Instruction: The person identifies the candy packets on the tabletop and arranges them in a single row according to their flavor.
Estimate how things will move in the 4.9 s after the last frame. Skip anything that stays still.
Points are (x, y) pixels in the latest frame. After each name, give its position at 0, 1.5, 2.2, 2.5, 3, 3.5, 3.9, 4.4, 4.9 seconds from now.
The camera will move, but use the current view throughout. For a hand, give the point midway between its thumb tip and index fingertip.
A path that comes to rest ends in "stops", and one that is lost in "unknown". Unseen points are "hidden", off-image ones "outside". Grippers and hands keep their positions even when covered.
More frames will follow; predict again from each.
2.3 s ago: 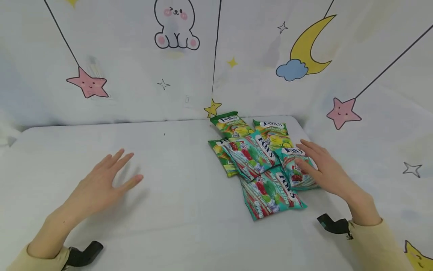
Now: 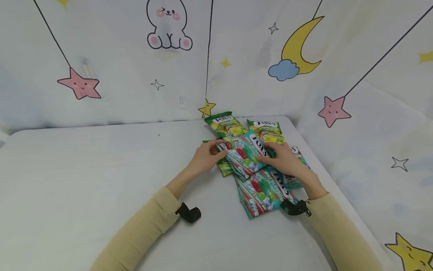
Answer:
teal Fox's mint candy packet: (246, 154) (240, 163) (237, 156) (233, 151) (233, 150) (229, 151) (217, 152) (203, 153) (188, 157)
left hand: (226, 147) (231, 147) (227, 143) (223, 139) (222, 140) (217, 141) (205, 143) (191, 145) (175, 150)
right hand: (263, 151) (253, 153) (256, 146) (252, 145) (249, 148) (243, 146) (233, 146) (219, 147) (205, 149)

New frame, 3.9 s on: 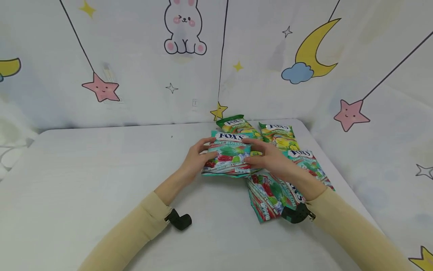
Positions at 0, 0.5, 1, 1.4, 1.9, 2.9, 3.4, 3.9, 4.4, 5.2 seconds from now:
teal Fox's mint candy packet: (229, 154) (215, 155) (200, 158) (189, 161) (174, 161) (151, 159) (136, 158) (120, 157) (109, 158) (105, 157)
left hand: (217, 145) (203, 147) (188, 151) (176, 154) (160, 155) (136, 152) (119, 151) (103, 151) (90, 152) (83, 150)
right hand: (245, 149) (231, 149) (217, 151) (205, 154) (189, 156) (167, 154) (152, 153) (137, 155) (126, 157) (123, 159)

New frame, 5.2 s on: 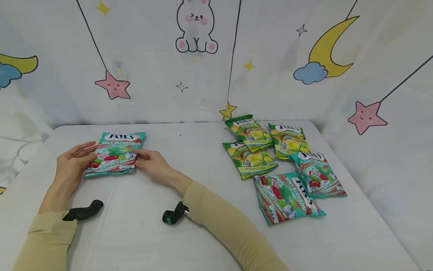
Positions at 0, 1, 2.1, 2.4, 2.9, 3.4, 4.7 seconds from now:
left hand: (95, 147) (95, 147) (89, 146) (89, 146) (114, 138) (200, 149) (288, 177)
right hand: (132, 157) (134, 156) (146, 160) (158, 174) (206, 183) (259, 185) (294, 199)

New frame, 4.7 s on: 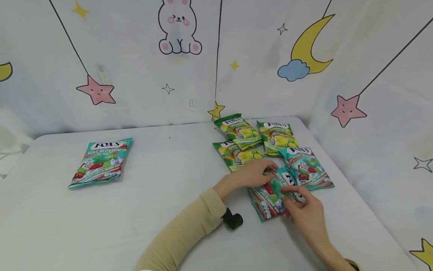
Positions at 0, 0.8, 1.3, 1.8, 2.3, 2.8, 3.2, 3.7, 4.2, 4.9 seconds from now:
teal Fox's mint candy packet: (275, 193) (274, 192) (272, 192) (269, 191) (262, 188) (259, 182) (259, 180) (257, 174) (248, 167) (240, 160)
left hand: (278, 173) (276, 171) (274, 176) (268, 175) (260, 172) (255, 166) (251, 164) (249, 162) (239, 158) (230, 154)
right hand: (285, 194) (285, 195) (286, 195) (286, 194) (284, 190) (281, 187) (278, 184) (275, 174) (265, 164) (255, 161)

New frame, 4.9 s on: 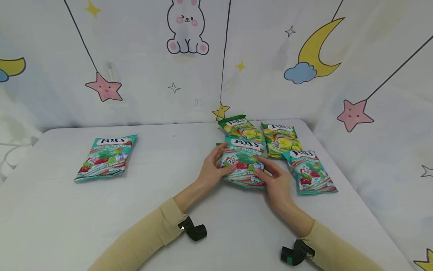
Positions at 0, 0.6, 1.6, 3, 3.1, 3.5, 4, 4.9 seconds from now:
teal Fox's mint candy packet: (107, 157) (107, 157) (107, 157) (107, 157) (107, 157) (99, 156) (89, 155) (87, 156)
teal Fox's mint candy packet: (243, 161) (224, 160) (188, 159) (156, 156) (154, 155) (146, 154) (137, 154) (134, 154)
left hand: (233, 154) (212, 154) (176, 157) (145, 155) (143, 155) (133, 154) (120, 155) (115, 154)
right hand: (258, 162) (236, 158) (199, 156) (168, 153) (166, 152) (157, 152) (146, 152) (147, 152)

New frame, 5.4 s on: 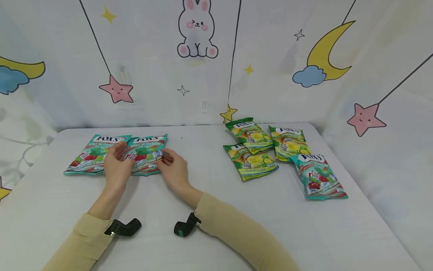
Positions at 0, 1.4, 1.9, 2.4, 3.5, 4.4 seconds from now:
left hand: (126, 151) (181, 159) (220, 165) (260, 175) (310, 172) (307, 170)
right hand: (160, 155) (228, 160) (271, 151) (313, 145) (331, 166) (327, 167)

